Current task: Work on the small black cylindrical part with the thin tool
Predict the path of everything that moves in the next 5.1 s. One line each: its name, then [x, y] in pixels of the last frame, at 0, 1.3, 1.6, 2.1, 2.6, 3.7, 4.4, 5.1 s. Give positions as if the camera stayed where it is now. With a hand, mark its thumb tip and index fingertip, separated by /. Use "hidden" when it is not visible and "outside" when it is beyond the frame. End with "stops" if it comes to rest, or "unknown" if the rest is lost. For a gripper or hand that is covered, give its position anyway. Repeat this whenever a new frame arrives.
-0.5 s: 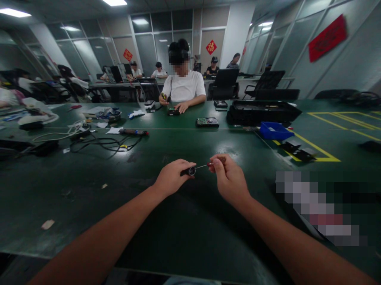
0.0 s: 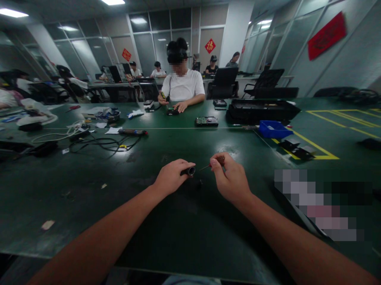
thin red-handled screwdriver: [211, 165] [207, 173] [208, 170] [208, 170] [210, 161] [206, 163] [208, 168] [207, 162]
small black insert with metal pins: [199, 183] [193, 170] [195, 173] [195, 173] [190, 167] stops
left hand: [189, 174]/[196, 166] [195, 176]/[198, 167] [197, 178]/[201, 169] [197, 179]/[201, 171] [193, 173]/[195, 162] stops
right hand: [213, 159]/[211, 161] [199, 172]/[193, 170] [199, 171]/[198, 162] [197, 174]/[198, 169] [209, 162]/[201, 154] [210, 162]/[208, 157] [203, 168]/[213, 177] [214, 155]/[209, 158]

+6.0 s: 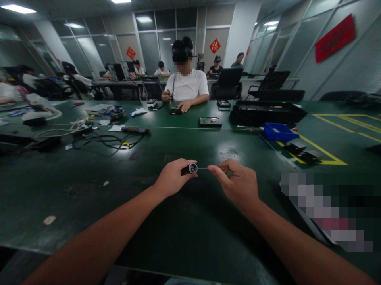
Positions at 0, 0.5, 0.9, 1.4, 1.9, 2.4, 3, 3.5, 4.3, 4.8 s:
right hand: [209, 165]/[215, 172] [206, 169]/[215, 176] [211, 170]/[207, 168] [226, 153]/[221, 156] [214, 162]/[214, 163] [210, 171]/[207, 167] [225, 151]/[220, 157] [218, 159]/[214, 159] [214, 166]/[211, 166] [225, 154]/[220, 158]

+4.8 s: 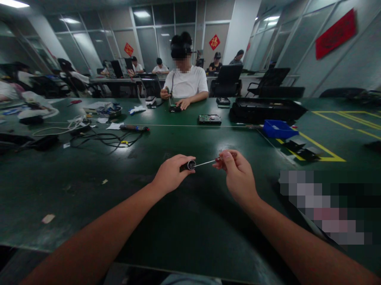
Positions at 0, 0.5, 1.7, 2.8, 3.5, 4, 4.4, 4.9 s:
small black cylinder with silver rim: [189, 165] [190, 169] [185, 162] [192, 172] [192, 178] [193, 174] [193, 170] [187, 163]
thin red-handled screwdriver: [213, 162] [212, 165] [202, 179] [210, 168] [208, 171] [209, 169] [212, 166] [216, 165]
small black insert with metal pins: [192, 165] [193, 169] hidden [196, 172] hidden hidden [196, 169] [189, 162]
left hand: [193, 171]/[196, 160] [191, 172]/[197, 162] [190, 167]/[191, 156] [198, 175]/[203, 167] [196, 182]/[202, 176] [197, 176]/[204, 168] [197, 174]/[201, 166] [192, 169]/[193, 157]
right hand: [224, 151]/[220, 155] [216, 160]/[213, 161] [195, 180]/[194, 181] [199, 168]/[201, 164] [201, 176]/[201, 171] [200, 172]/[202, 163] [206, 167]/[204, 159] [220, 162]/[216, 157]

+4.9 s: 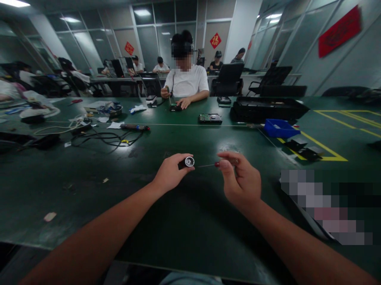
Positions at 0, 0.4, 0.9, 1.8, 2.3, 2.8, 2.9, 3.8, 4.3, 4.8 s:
thin red-handled screwdriver: [216, 164] [210, 163] [211, 164] [213, 170] [210, 169] [215, 158] [214, 158] [213, 167] [210, 166] [214, 160]
right hand: [220, 161]/[217, 155] [214, 163]/[210, 160] [212, 165]/[209, 161] [203, 168]/[212, 173] [209, 171]/[204, 169] [227, 149]/[221, 152] [225, 151]/[220, 153] [207, 166]/[220, 176] [210, 168]/[205, 167] [224, 148]/[219, 154]

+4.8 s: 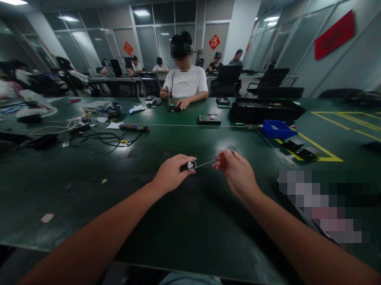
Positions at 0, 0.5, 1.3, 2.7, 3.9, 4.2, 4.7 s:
thin red-handled screwdriver: [214, 161] [211, 161] [212, 168] [209, 162] [207, 166] [207, 165] [214, 160]
right hand: [223, 149]/[219, 155] [217, 156]/[213, 156] [207, 164]/[222, 180] [218, 154]/[213, 158] [209, 168]/[204, 163] [210, 165]/[208, 160] [224, 152]/[219, 154]

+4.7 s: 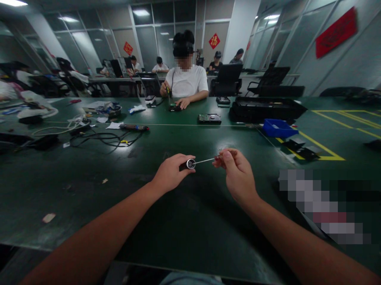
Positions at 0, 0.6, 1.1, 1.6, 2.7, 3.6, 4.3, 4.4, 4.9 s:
thin red-handled screwdriver: [214, 159] [210, 165] [209, 164] [210, 160] [207, 166] [211, 166] [209, 167] [207, 168] [203, 175]
small black insert with metal pins: [191, 164] [190, 163] [190, 164] [190, 163] [192, 167] [198, 171] stops
right hand: [224, 151]/[220, 153] [206, 164]/[212, 168] [208, 166]/[207, 163] [220, 153]/[214, 155] [209, 167]/[204, 164] [212, 162]/[208, 163] [205, 166]/[203, 168] [201, 166]/[201, 168] [197, 175]/[197, 176]

